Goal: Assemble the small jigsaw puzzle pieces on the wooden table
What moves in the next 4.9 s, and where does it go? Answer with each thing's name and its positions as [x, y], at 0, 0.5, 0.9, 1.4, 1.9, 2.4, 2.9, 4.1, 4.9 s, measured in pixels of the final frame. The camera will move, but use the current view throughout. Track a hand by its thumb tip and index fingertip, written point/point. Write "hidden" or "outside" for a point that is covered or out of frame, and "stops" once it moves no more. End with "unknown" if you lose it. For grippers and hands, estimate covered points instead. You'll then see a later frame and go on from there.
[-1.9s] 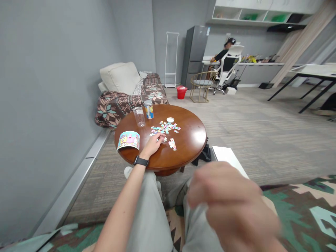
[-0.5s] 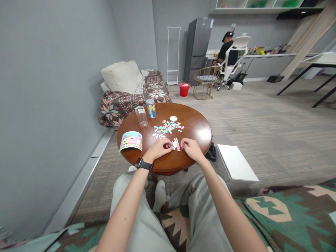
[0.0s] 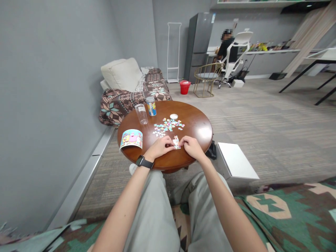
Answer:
left hand: [176, 148]/[176, 148] [175, 149]/[176, 150] [175, 150]/[177, 150] [175, 150]/[177, 149] [176, 149]/[176, 144] [175, 149]/[176, 142] [174, 147]/[175, 141] [174, 146]/[176, 145] [175, 148]/[178, 146]
right hand: [186, 145]/[181, 147] [187, 145]/[181, 147] [186, 145]/[180, 147] [186, 145]/[180, 147] [187, 142]/[182, 143] [180, 131]/[180, 129] [179, 134]/[179, 134] [178, 133]/[176, 133] [178, 133]/[176, 133]

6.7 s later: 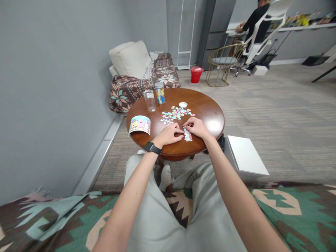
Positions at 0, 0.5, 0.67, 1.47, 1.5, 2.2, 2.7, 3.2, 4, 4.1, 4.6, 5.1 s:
left hand: [183, 136]/[185, 135] [183, 137]/[185, 134] [182, 136]/[186, 131] [183, 136]/[184, 134] [183, 136]/[184, 134] [182, 136]/[184, 133] [165, 125]/[166, 124] [165, 126]/[164, 121] [167, 126]/[168, 124] stops
right hand: [186, 127]/[183, 127] [186, 123]/[185, 125] [187, 121]/[186, 123] [191, 117]/[191, 119] stops

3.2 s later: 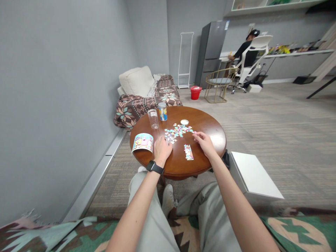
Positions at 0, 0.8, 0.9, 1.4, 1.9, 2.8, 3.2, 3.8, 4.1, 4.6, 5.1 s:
left hand: [168, 143]/[167, 138] [170, 143]/[171, 141] [170, 143]/[172, 142] [171, 143]/[173, 141] [171, 144]/[172, 139] [170, 143]/[169, 140] [170, 143]/[168, 138] [171, 132]/[175, 129] [171, 132]/[174, 131] [171, 133]/[174, 132] [173, 134]/[174, 130]

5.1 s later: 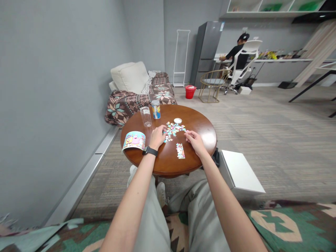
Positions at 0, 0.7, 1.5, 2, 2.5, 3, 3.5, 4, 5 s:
left hand: [166, 133]/[167, 129] [176, 138]/[173, 131] [179, 141]/[176, 136] [178, 141]/[176, 136] [178, 141]/[177, 137] [173, 136]/[174, 135] [159, 133]/[161, 130] stops
right hand: [185, 134]/[185, 136] [185, 134]/[185, 137] [185, 134]/[185, 136] [183, 136]/[183, 138] [184, 136]/[183, 138] [184, 135]/[184, 137] [187, 138]/[186, 131] [186, 137]/[184, 132] [178, 138]/[175, 139]

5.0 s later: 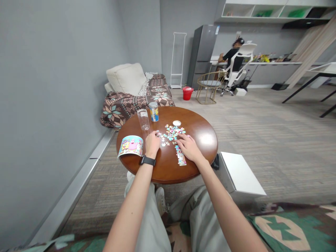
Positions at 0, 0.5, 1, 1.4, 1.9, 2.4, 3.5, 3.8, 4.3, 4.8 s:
left hand: [156, 138]/[159, 133] [161, 137]/[160, 134] [155, 137]/[157, 135] [156, 137]/[157, 136] [167, 139]/[172, 136] [165, 138]/[169, 133] [169, 140]/[172, 137] [167, 136]/[170, 129] [173, 141]/[176, 136] [164, 137]/[164, 132]
right hand: [178, 142]/[174, 143] [180, 140]/[175, 142] [180, 139]/[178, 139] [179, 140]/[174, 137] [188, 135]/[185, 139] [198, 133]/[193, 138] [196, 135]/[192, 139] [195, 136]/[191, 138] [191, 137]/[187, 139] [179, 140]/[176, 138]

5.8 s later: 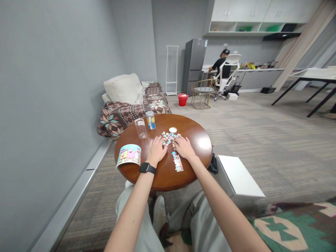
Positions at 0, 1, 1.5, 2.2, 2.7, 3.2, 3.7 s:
left hand: [165, 145]/[164, 139] [168, 147]/[166, 143] [169, 146]/[167, 143] [168, 146]/[166, 143] [167, 147]/[162, 139] [162, 141]/[162, 136] [157, 143]/[160, 143]
right hand: [176, 143]/[172, 142] [171, 142]/[169, 137] [170, 142]/[167, 139] [172, 139]/[171, 140] [178, 137]/[181, 134] [183, 133]/[177, 132] [188, 133]/[181, 136]

